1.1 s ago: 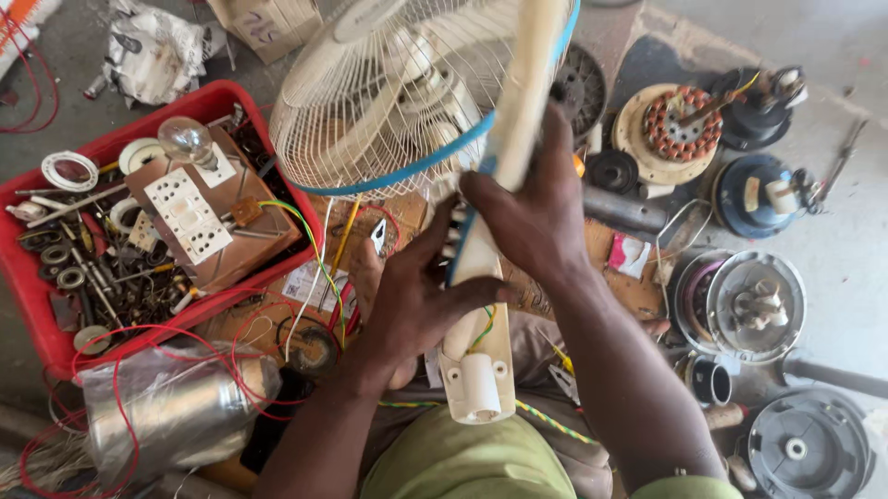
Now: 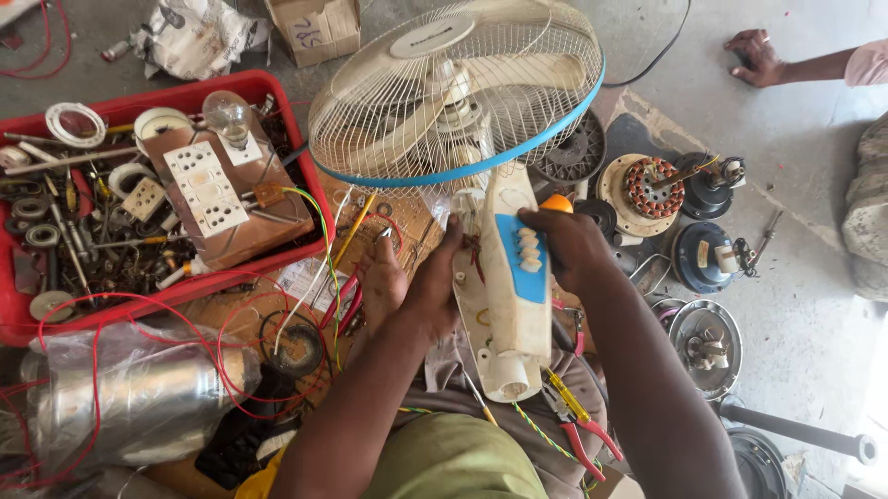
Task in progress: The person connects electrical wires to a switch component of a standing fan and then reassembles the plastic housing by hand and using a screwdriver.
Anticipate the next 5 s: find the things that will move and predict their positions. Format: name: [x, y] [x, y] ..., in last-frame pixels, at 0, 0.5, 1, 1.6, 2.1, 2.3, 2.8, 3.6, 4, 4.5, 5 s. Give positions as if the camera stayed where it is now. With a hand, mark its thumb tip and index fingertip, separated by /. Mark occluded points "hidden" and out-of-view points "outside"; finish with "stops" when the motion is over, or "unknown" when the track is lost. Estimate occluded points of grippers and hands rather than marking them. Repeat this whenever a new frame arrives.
white fan with blue-rimmed cage: [465, 139] [437, 117] [453, 127] [429, 141] [418, 145] [416, 144] [430, 132] [461, 178] [450, 202] [440, 211] [446, 211]
white housing cover with blue switch panel: [519, 263] [420, 265] [489, 284] [486, 282] [484, 279] [484, 276] [473, 293] [455, 313] [447, 313] [461, 315] [456, 319]
left hand: [457, 222]/[496, 231] [412, 219]/[436, 225] [446, 245]/[462, 238] [433, 238]/[467, 228] [398, 239]/[472, 227] [410, 235]/[458, 232] [449, 268]/[456, 247] [487, 298]/[449, 259] [482, 289]/[452, 259] [484, 302]/[467, 274] [475, 309]/[459, 282]
right hand: [521, 214]/[512, 221] [383, 252]/[408, 248] [454, 246]/[461, 229] [430, 240]/[462, 214] [439, 245]/[468, 223] [460, 217]/[482, 218] [442, 207]/[459, 202] [482, 235]/[453, 234] [482, 241]/[472, 226] [479, 238]/[471, 222] [474, 245]/[470, 251]

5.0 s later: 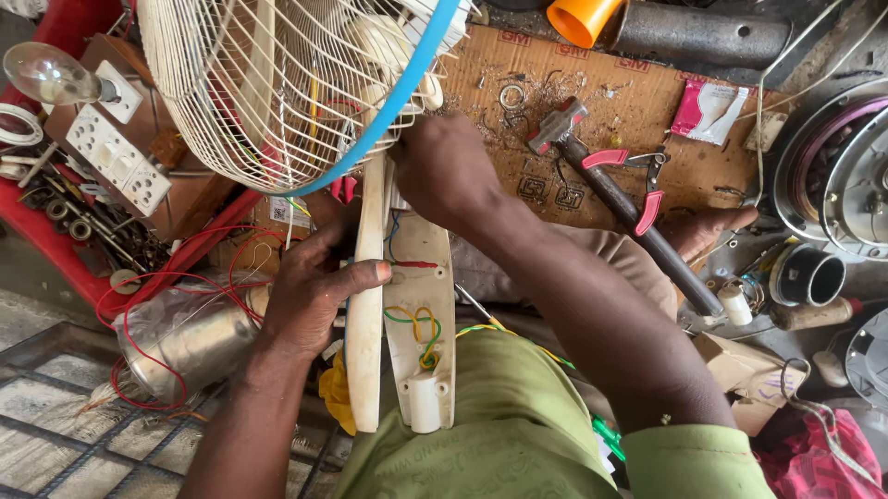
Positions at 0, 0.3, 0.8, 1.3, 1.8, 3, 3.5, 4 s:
white fan with blue-rimmed cage: [340, 111] [336, 108] [332, 101] [322, 96] [313, 108] [319, 98] [325, 107] [326, 101]
white housing cover with blue switch panel: [366, 284] [369, 287] [337, 290] [342, 287] [338, 289] [366, 294] [381, 303] [391, 298]
left hand: [381, 272]/[380, 218] [393, 276]/[367, 206] [370, 260]/[366, 206] [357, 251]/[365, 209] [353, 258]/[362, 216] [413, 283]/[376, 258] [428, 291]/[380, 249] [429, 236]/[369, 170]
right hand: [404, 144]/[404, 154] [406, 152]/[413, 142] [383, 167]/[400, 145] [383, 174]/[398, 172] [371, 169]/[387, 162] [399, 136]/[405, 122] [394, 133]/[391, 125] [407, 123]/[388, 110]

